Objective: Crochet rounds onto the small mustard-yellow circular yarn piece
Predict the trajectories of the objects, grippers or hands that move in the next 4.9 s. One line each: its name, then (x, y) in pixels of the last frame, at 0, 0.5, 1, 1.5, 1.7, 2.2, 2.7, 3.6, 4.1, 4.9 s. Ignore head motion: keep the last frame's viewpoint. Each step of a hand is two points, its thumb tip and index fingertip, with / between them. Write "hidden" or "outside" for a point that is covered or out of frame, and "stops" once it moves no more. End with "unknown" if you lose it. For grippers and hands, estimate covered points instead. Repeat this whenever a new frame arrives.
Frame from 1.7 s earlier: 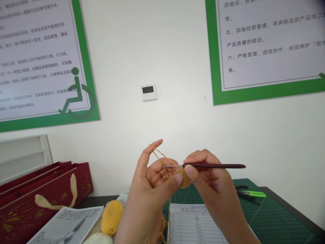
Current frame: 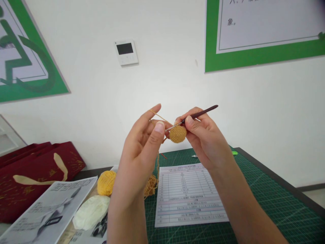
crochet hook with dark red handle: (193, 117) (193, 114) (195, 108) (205, 101) (209, 100) (209, 101) (219, 100) (248, 132) (240, 110) (203, 110)
small mustard-yellow crocheted circle: (178, 134) (170, 131) (163, 127) (163, 124) (163, 124) (163, 129) (163, 130) (171, 133) (166, 132) (162, 124)
left hand: (161, 123)/(162, 106) (176, 130)/(157, 104) (170, 123)/(149, 99) (169, 121)/(144, 94) (169, 122)/(144, 93) (169, 126)/(148, 97) (166, 127)/(146, 98) (177, 126)/(153, 96) (172, 125)/(142, 92) unknown
right hand: (184, 115)/(186, 121) (180, 114)/(181, 119) (183, 108)/(181, 113) (199, 100)/(191, 109) (202, 100)/(197, 107) (200, 103)/(195, 110) (202, 106)/(199, 111) (191, 133)/(196, 118) (196, 121)/(199, 113) (209, 107)/(193, 124)

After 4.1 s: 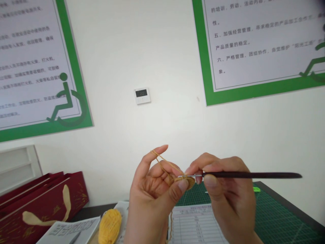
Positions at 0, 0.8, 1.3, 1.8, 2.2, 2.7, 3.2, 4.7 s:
crochet hook with dark red handle: (236, 175) (211, 170) (232, 177) (232, 166) (232, 168) (209, 164) (219, 178) (224, 171)
small mustard-yellow crocheted circle: (186, 182) (186, 185) (182, 180) (187, 182) (185, 176) (191, 179) (185, 177) (187, 181)
left hand: (190, 177)/(166, 147) (187, 183)/(159, 159) (186, 173)/(163, 145) (190, 174)/(170, 148) (187, 173)/(162, 147) (191, 182)/(168, 151) (190, 176)/(159, 144) (189, 172)/(165, 145)
right hand: (207, 176)/(209, 174) (215, 172)/(206, 178) (206, 171)/(211, 176) (204, 162)/(205, 176) (212, 163)/(210, 174) (210, 156)/(206, 170) (210, 180)/(214, 181) (201, 169)/(203, 171)

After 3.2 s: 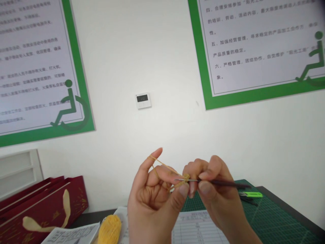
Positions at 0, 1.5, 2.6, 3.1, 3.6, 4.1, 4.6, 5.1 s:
crochet hook with dark red handle: (213, 182) (219, 176) (208, 167) (228, 165) (237, 214) (210, 206) (204, 165) (229, 196)
small mustard-yellow crocheted circle: (183, 181) (185, 185) (187, 189) (186, 183) (184, 182) (186, 181) (187, 185) (194, 193)
left hand: (188, 180)/(159, 149) (186, 176)/(164, 151) (189, 180)/(172, 155) (189, 177)/(171, 157) (187, 179)/(168, 156) (188, 176)/(167, 153) (189, 177)/(172, 154) (193, 185)/(184, 158)
right hand: (206, 184)/(209, 185) (198, 173)/(199, 176) (202, 167)/(197, 170) (216, 167)/(211, 170) (208, 195)/(202, 194) (193, 185)/(191, 190) (198, 159)/(200, 176) (205, 188)/(207, 188)

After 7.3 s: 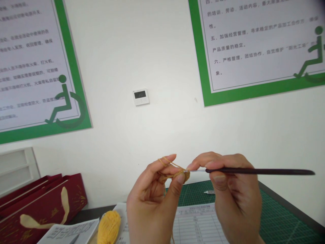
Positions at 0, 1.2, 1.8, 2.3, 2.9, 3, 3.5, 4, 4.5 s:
crochet hook with dark red handle: (246, 171) (243, 193) (221, 182) (217, 162) (216, 157) (221, 156) (225, 189) (241, 169) (222, 185)
small mustard-yellow crocheted circle: (183, 176) (183, 175) (186, 179) (190, 190) (187, 181) (187, 182) (184, 179) (182, 177) (185, 178)
left hand: (184, 172)/(172, 157) (186, 172)/(167, 150) (187, 172)/(170, 151) (187, 179)/(182, 160) (189, 173)/(179, 158) (189, 173)/(180, 159) (187, 175)/(172, 156) (186, 173)/(174, 155) (187, 172)/(173, 155)
right hand: (215, 170)/(212, 170) (202, 181)/(201, 177) (193, 174)/(196, 178) (220, 158)/(214, 169) (212, 157)/(206, 161) (214, 157)/(208, 160) (195, 181)/(197, 181) (210, 166)/(206, 167) (191, 176)/(192, 179)

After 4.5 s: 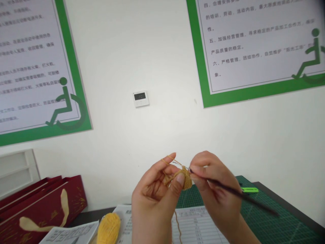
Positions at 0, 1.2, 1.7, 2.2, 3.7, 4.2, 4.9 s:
crochet hook with dark red handle: (221, 185) (219, 159) (244, 168) (250, 198) (205, 196) (211, 157) (236, 199)
small mustard-yellow crocheted circle: (185, 179) (186, 179) (184, 178) (184, 179) (186, 177) (186, 181) (193, 188)
left hand: (187, 173)/(173, 156) (189, 176)/(180, 162) (187, 175)/(180, 163) (187, 175)/(179, 164) (191, 177)/(180, 160) (189, 176)/(182, 165) (196, 182)/(190, 167)
right hand: (191, 176)/(192, 180) (211, 161)/(206, 164) (213, 169)/(209, 169) (211, 187)/(205, 185) (193, 181)/(193, 184) (202, 152)/(203, 169) (201, 187)/(201, 190)

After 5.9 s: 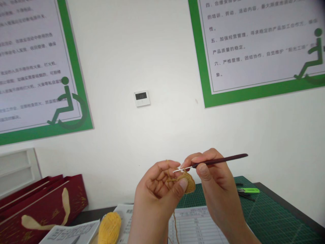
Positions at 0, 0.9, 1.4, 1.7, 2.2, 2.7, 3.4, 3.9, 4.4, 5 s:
crochet hook with dark red handle: (211, 162) (241, 164) (251, 175) (243, 166) (254, 191) (236, 185) (223, 161) (219, 181) (224, 166) (215, 160)
small mustard-yellow crocheted circle: (187, 183) (185, 179) (183, 177) (185, 179) (183, 178) (186, 183) (182, 178) (183, 180) (186, 190) (186, 178)
left hand: (191, 177)/(179, 166) (188, 173)/(170, 150) (187, 173)/(171, 151) (187, 174)/(171, 152) (186, 176)/(172, 152) (189, 176)/(170, 149) (183, 170)/(161, 144) (185, 171)/(164, 145) (188, 181)/(177, 150) (191, 174)/(175, 149)
right hand: (199, 163)/(197, 164) (213, 167)/(211, 168) (210, 174)/(206, 173) (215, 170)/(211, 171) (204, 181)/(203, 179) (199, 179)/(200, 177) (206, 161)/(203, 165) (191, 176)/(191, 176) (217, 167)/(213, 171) (207, 161)/(202, 163)

